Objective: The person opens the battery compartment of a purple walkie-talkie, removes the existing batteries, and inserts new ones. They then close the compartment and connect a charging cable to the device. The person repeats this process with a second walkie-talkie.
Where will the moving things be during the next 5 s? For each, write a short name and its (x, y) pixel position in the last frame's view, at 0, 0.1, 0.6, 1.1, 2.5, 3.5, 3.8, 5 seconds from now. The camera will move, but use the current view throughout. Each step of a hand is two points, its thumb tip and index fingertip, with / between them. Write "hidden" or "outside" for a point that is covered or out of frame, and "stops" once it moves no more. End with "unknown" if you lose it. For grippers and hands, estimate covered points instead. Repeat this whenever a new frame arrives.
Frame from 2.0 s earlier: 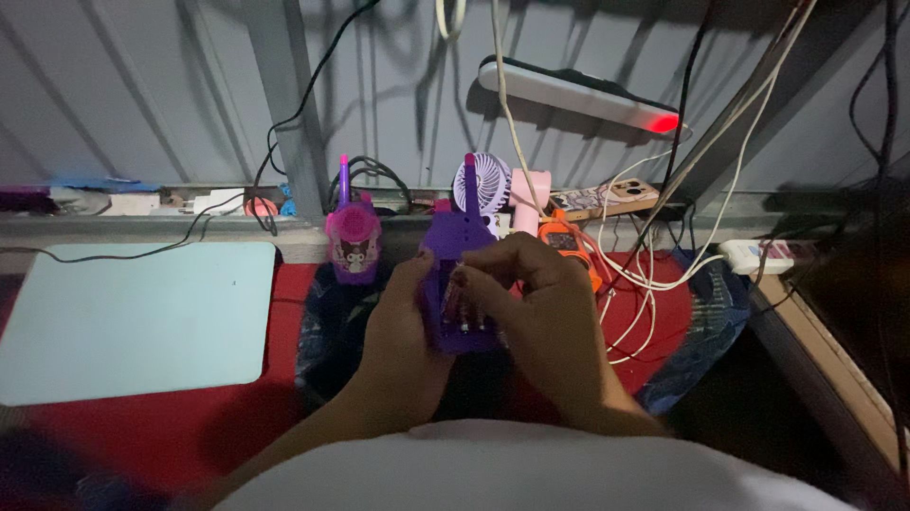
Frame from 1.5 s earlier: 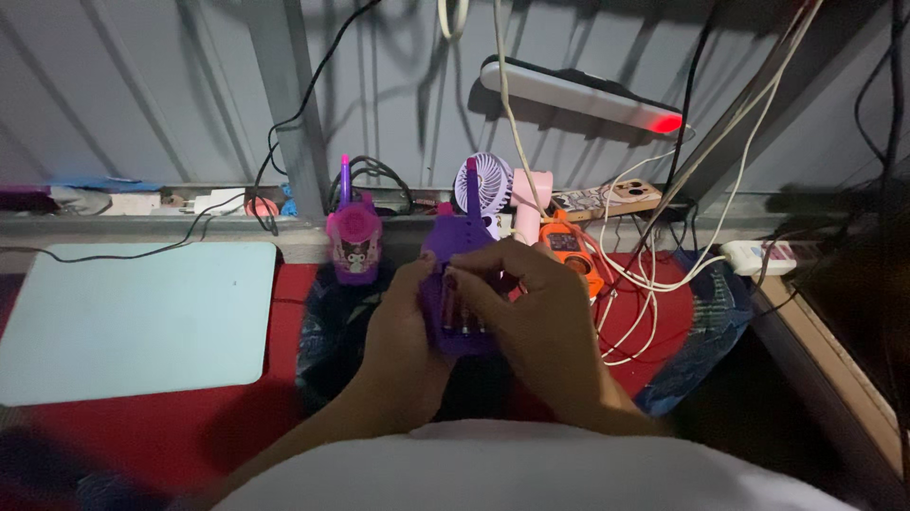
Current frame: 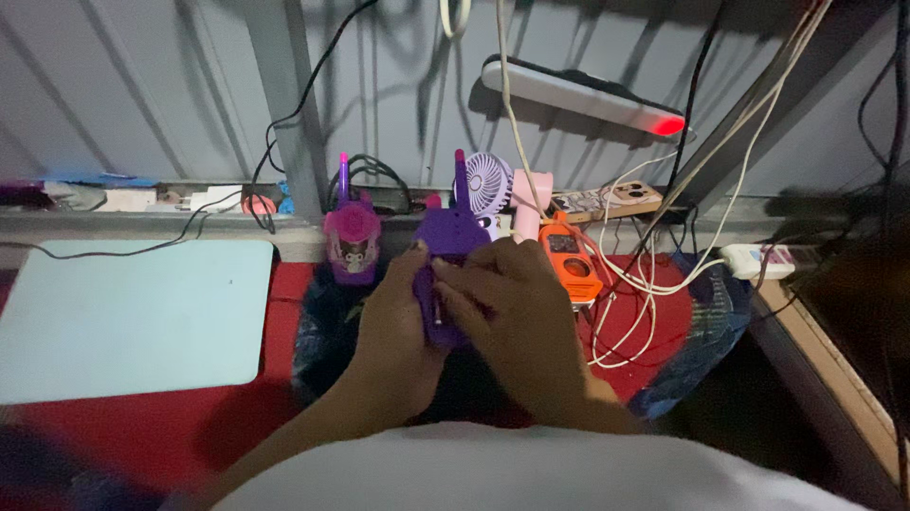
purple walkie-talkie: (449, 267) (448, 261) (447, 262) (449, 264) (424, 266) (430, 265) (437, 262) (443, 271)
red battery: (438, 302) (436, 290) (435, 293) (437, 300) (413, 295) (418, 291) (423, 279) hidden
left hand: (416, 255)/(444, 255) (413, 239)/(444, 248) (442, 263)/(451, 238) (446, 275)/(450, 251) (444, 267)/(432, 233) (443, 269)/(433, 243) (456, 286)/(454, 257) (452, 279)/(449, 255)
right hand: (445, 295)/(442, 264) (456, 285)/(447, 254) (490, 260)/(483, 233) (470, 274)/(454, 247) (421, 257)/(409, 248) (410, 277)/(401, 258) (432, 292)/(425, 272) (486, 271)/(434, 269)

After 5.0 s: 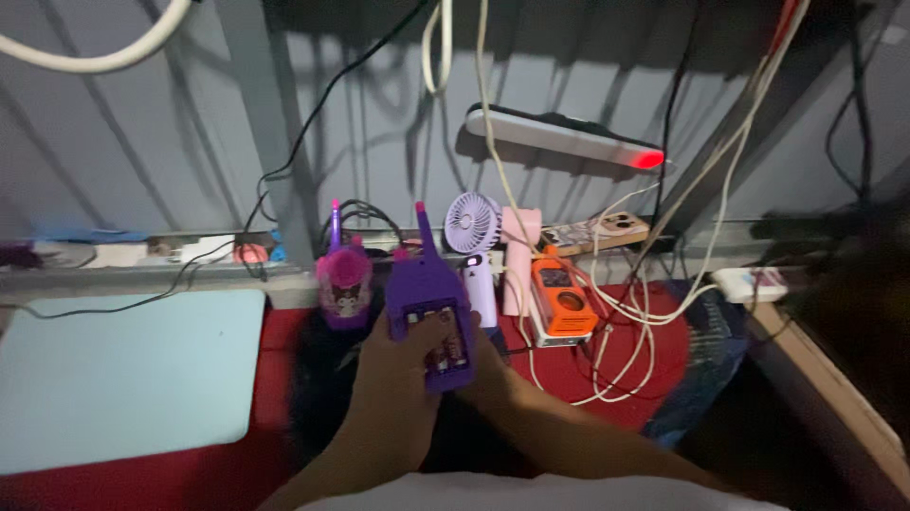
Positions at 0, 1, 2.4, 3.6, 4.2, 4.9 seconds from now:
purple walkie-talkie: (429, 315) (422, 310) (408, 286) (415, 287) (411, 281) (412, 262)
red battery: hidden hidden hidden (406, 303) (404, 294) (402, 282)
purple battery cover: hidden hidden hidden (496, 294) (490, 287) (517, 263)
left hand: (439, 323)/(435, 299) (439, 309)/(435, 293) (424, 299)/(417, 281) (431, 292)/(417, 271) (423, 281)/(412, 260) (428, 256)/(431, 240)
right hand: (475, 309)/(424, 309) (432, 334)/(420, 318) (451, 322)/(446, 307) (518, 278)/(494, 264) (511, 282)/(497, 256) (531, 274)/(530, 225)

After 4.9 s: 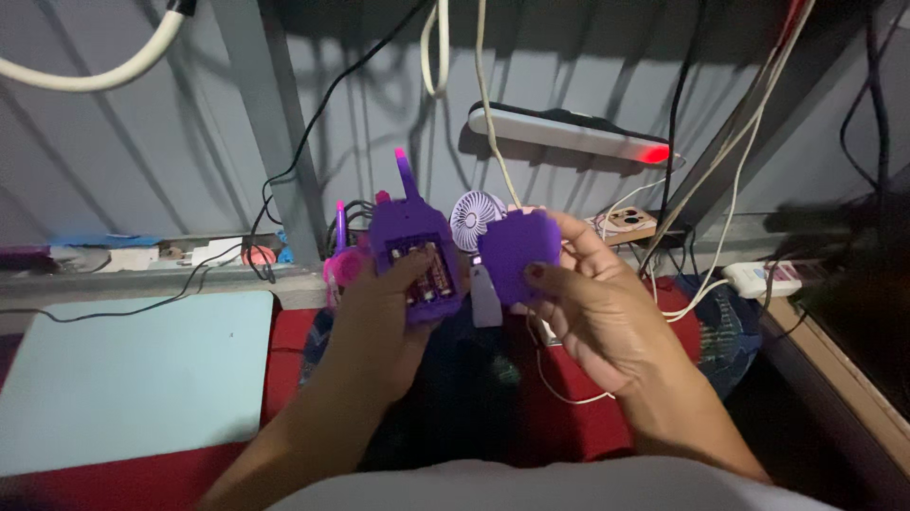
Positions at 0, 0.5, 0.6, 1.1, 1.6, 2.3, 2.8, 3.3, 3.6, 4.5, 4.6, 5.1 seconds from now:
purple walkie-talkie: (415, 257) (418, 244) (417, 245) (429, 251) (438, 260) (445, 261) (436, 258) (432, 258) (434, 257) (428, 261) (431, 261) (437, 259)
purple battery cover: (519, 257) (491, 265) (490, 259) (497, 256) (461, 295) (454, 294) (446, 287) stops
left hand: (430, 251)/(434, 235) (353, 221)/(415, 207) (354, 221)/(413, 205) (385, 223)/(426, 219) (386, 236)/(429, 230) (460, 275)/(426, 206) (382, 219)/(420, 189) (375, 231)/(433, 234) (380, 228)/(446, 234) (359, 227)/(456, 239) (361, 230)/(461, 238) (375, 226)/(447, 229)
right hand: (533, 268)/(532, 219) (528, 276)/(514, 235) (530, 266)/(515, 232) (534, 264)/(512, 240) (499, 291)/(488, 263) (489, 292)/(493, 254) (443, 345)/(447, 276) (440, 349)/(443, 289) (440, 351)/(439, 295) (433, 353)/(452, 305) (432, 357)/(447, 301) (431, 353)/(441, 292)

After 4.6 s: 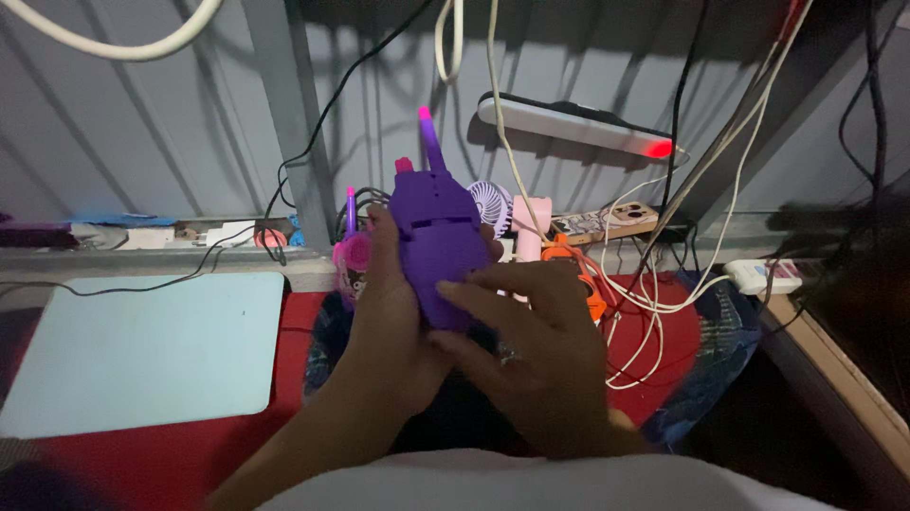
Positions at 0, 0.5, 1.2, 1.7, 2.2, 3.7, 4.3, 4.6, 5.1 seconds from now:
purple walkie-talkie: (439, 247) (445, 245) (448, 244) (458, 251) (456, 256) (116, 332) (71, 340) (60, 340) (163, 297)
purple battery cover: (446, 273) (451, 273) (451, 268) (461, 278) (459, 283) (140, 356) (98, 364) (88, 364) (186, 323)
left hand: (370, 214)/(469, 224) (384, 211)/(456, 215) (391, 210)/(466, 215) (391, 215)/(477, 224) (391, 220)/(483, 245) outside/(126, 283) outside/(70, 288) outside/(66, 286) (53, 288)/(172, 256)
right hand: (439, 341)/(455, 286) (439, 338)/(450, 277) (453, 326)/(452, 273) (453, 349)/(508, 187) (453, 345)/(487, 198) (253, 323)/(244, 324) (236, 318)/(244, 315) (225, 320)/(225, 319) (262, 293)/(287, 299)

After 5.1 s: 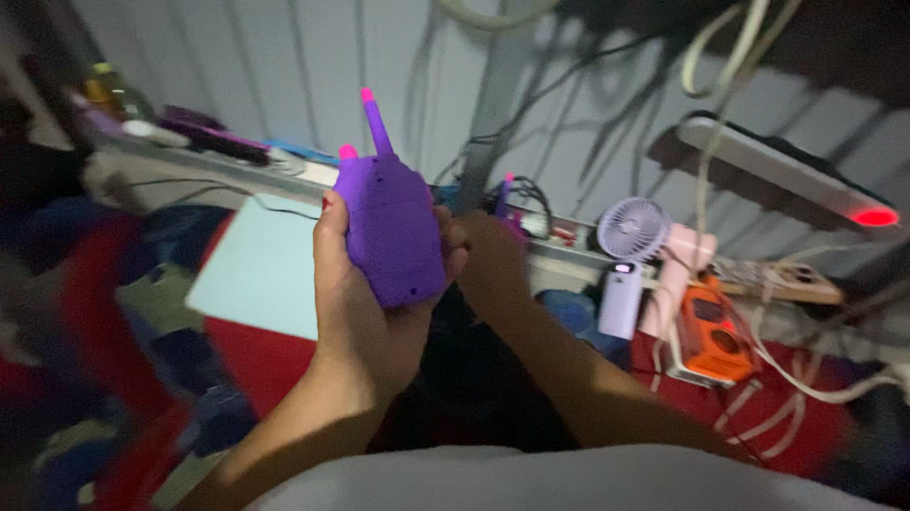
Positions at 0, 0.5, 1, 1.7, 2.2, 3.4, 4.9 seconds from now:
purple walkie-talkie: (391, 229) (568, 229) (612, 245) (622, 245) (624, 249) (627, 255) (625, 267)
purple battery cover: (401, 257) (575, 256) (620, 272) (630, 275) (631, 272) (630, 279) (626, 292)
left hand: (324, 198)/(405, 195) (516, 185)/(573, 197) (571, 202)/(620, 215) (582, 204)/(624, 213) (570, 208)/(631, 218) (580, 210)/(648, 232) (580, 221)/(639, 241)
right hand: (431, 246)/(446, 257) (630, 286)/(627, 273) (672, 311)/(670, 293) (676, 323)/(674, 304) (672, 322)/(683, 281) (661, 334)/(677, 304) (763, 253)/(762, 251)

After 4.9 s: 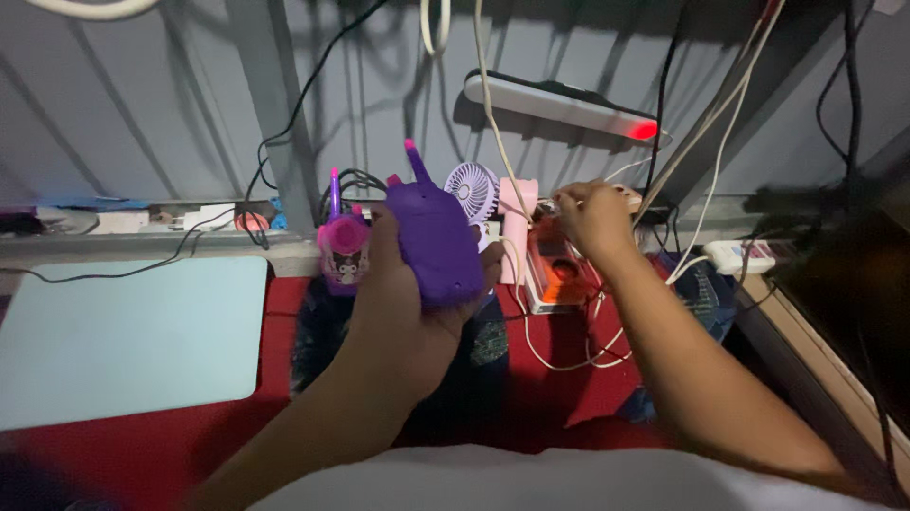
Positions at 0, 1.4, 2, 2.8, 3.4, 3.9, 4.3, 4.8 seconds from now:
small black screwdriver: hidden hidden hidden (554, 178) (610, 183) (546, 228) (530, 237) (515, 248)
left hand: (377, 212)/(443, 214) (357, 213)/(435, 218) (356, 214)/(434, 223) (365, 216)/(433, 219) (380, 195)/(460, 204) (382, 202)/(469, 217) (378, 203)/(454, 217) (370, 208)/(455, 222)
right hand: (559, 195)/(559, 193) (536, 223)/(535, 216) (536, 220)/(544, 216) (562, 176)/(572, 175) (660, 129)/(676, 104) (600, 179)/(602, 160) (569, 192)/(577, 169) (543, 214)/(558, 191)

